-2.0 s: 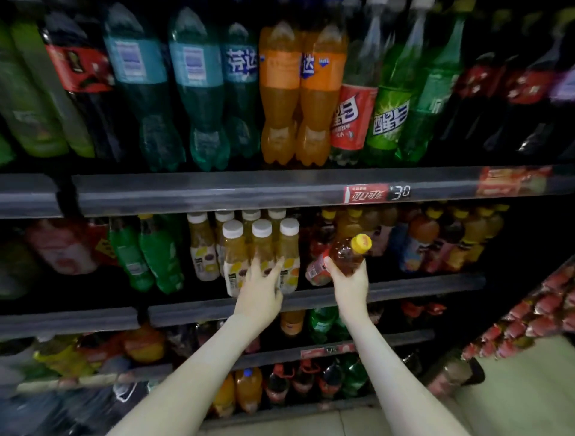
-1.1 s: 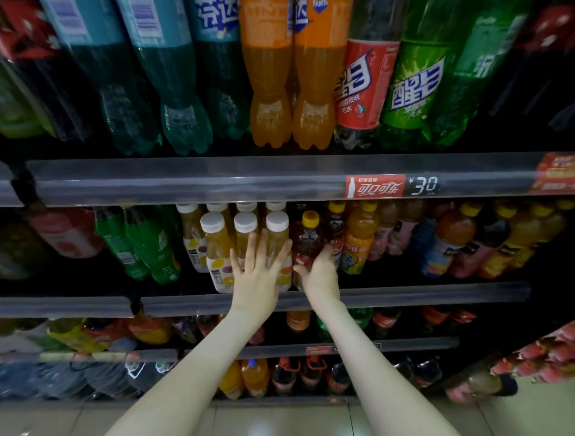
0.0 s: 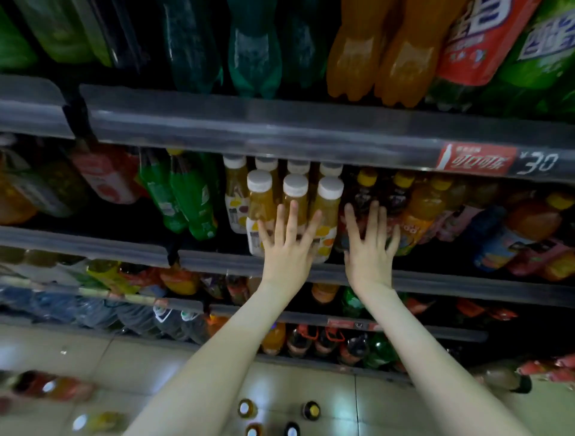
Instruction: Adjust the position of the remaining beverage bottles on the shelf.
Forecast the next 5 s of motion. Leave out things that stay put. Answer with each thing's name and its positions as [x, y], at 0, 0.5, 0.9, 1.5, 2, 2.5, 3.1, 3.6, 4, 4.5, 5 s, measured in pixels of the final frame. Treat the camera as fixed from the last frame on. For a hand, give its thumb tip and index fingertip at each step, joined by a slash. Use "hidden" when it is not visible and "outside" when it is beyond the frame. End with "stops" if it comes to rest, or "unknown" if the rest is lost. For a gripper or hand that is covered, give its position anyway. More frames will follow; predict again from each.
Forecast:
orange tea bottle with white cap: [253, 431] [253, 431] [253, 431] outside outside outside outside outside outside outside hidden
left hand: [312, 250]/[314, 208] [238, 425]/[245, 396] outside outside/[218, 430] outside/[85, 430] outside outside outside outside outside [101, 369]/[122, 351]
right hand: [350, 253]/[353, 203] [286, 426]/[290, 399] outside outside outside/[79, 421] outside unknown

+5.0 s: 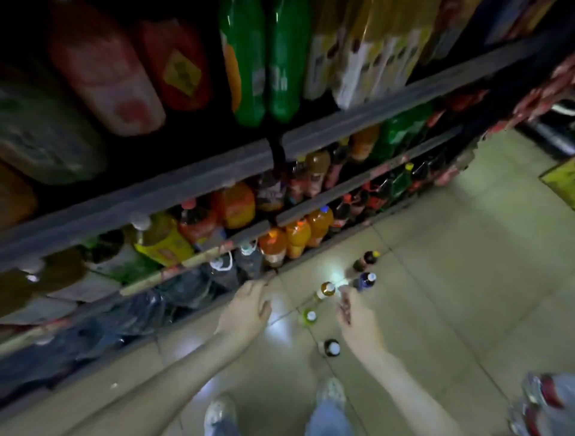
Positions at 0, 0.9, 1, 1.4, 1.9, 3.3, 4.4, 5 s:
yellow lemon drink bottle with white cap: hidden [233, 335] [245, 333] [276, 310] [447, 251] [401, 23] [522, 18] [480, 25]
yellow passion fruit drink bottle with white cap: [351, 43] [351, 43] [351, 43] [351, 43] [351, 43] [351, 43] [350, 56] [323, 60]
left hand: [267, 298]/[266, 277] [239, 340]/[226, 336] [255, 337]/[243, 334] [290, 311]/[290, 304] [405, 260]/[377, 232] [351, 81]/[332, 37] outside [351, 6]/outside
right hand: [339, 311]/[338, 295] [254, 332]/[251, 323] [251, 331]/[253, 320] [270, 300]/[272, 298] [389, 183]/[399, 187] [359, 39]/[369, 15] outside outside

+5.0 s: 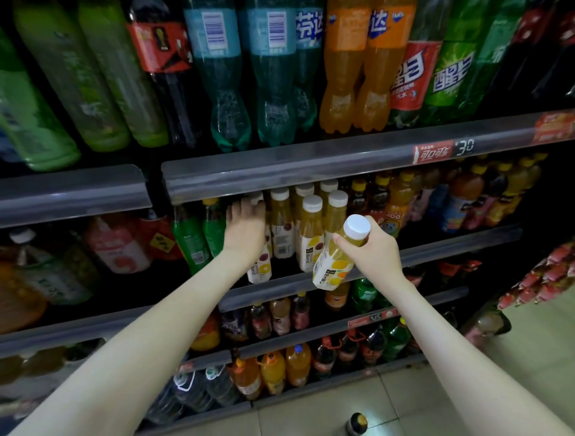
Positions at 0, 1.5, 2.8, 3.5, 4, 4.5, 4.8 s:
yellow lemon drink bottle with white cap: [340, 254] [306, 235] hidden [315, 239] stops
blue-label iced tea bottle: hidden hidden outside [188, 390] outside outside [22, 101]
left hand: [258, 226]/[258, 199] [265, 250]/[244, 246] outside outside/[161, 433] outside outside outside
right hand: [334, 235]/[349, 232] [311, 241]/[318, 224] outside outside/[141, 434] outside outside outside

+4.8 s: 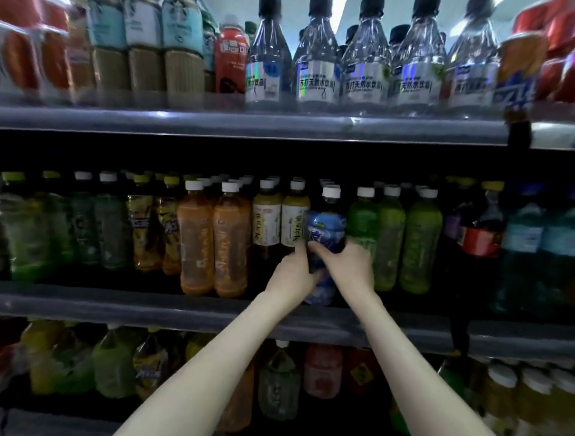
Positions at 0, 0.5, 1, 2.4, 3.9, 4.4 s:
left hand: [323, 268]/[304, 239] [347, 274]/[314, 245] outside outside outside outside
right hand: [309, 240]/[326, 239] [376, 312]/[387, 291] outside outside outside outside

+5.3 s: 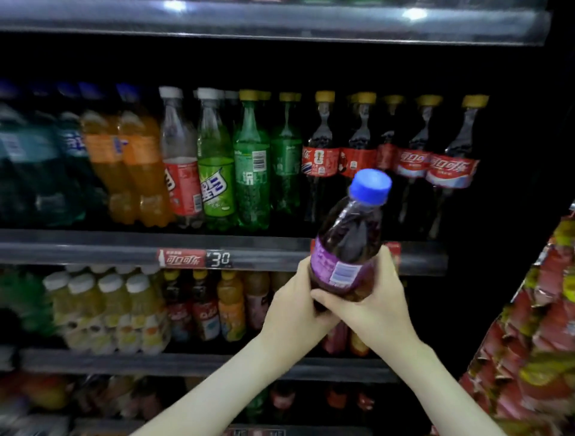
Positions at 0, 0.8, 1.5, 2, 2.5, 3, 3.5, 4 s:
grape soda bottle with purple label and blue cap: [344, 256] [158, 231] outside [82, 162] [135, 171] [196, 220] [152, 256] outside
left hand: [346, 303]/[328, 255] [147, 260]/[156, 236] outside [120, 182]/[81, 137] [128, 180]/[77, 133] [188, 217]/[207, 181] [131, 239]/[137, 222] outside
right hand: [311, 297]/[343, 248] [147, 257]/[185, 224] outside/[16, 135] [86, 180]/[139, 158] [135, 190]/[178, 171] [190, 229]/[229, 209] [157, 275]/[172, 244] outside

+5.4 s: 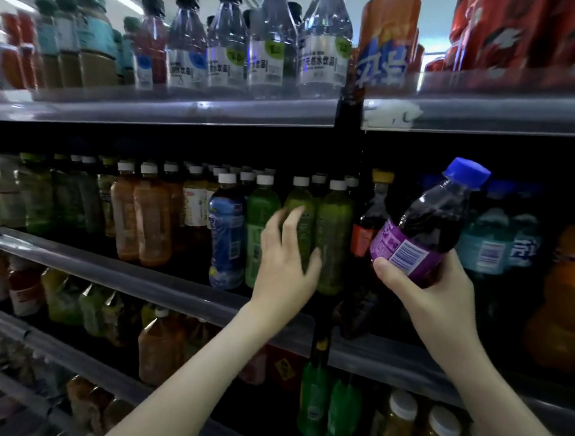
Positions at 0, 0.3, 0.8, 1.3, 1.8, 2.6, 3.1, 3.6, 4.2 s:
grape soda bottle with purple label and blue cap: [409, 252] [539, 263] outside outside outside outside outside outside outside
left hand: [319, 248]/[303, 205] [408, 254]/[365, 203] [399, 252]/[351, 215] outside outside/[572, 221] outside outside outside outside
right hand: [380, 270]/[396, 238] [497, 274]/[521, 247] outside outside outside outside outside outside outside

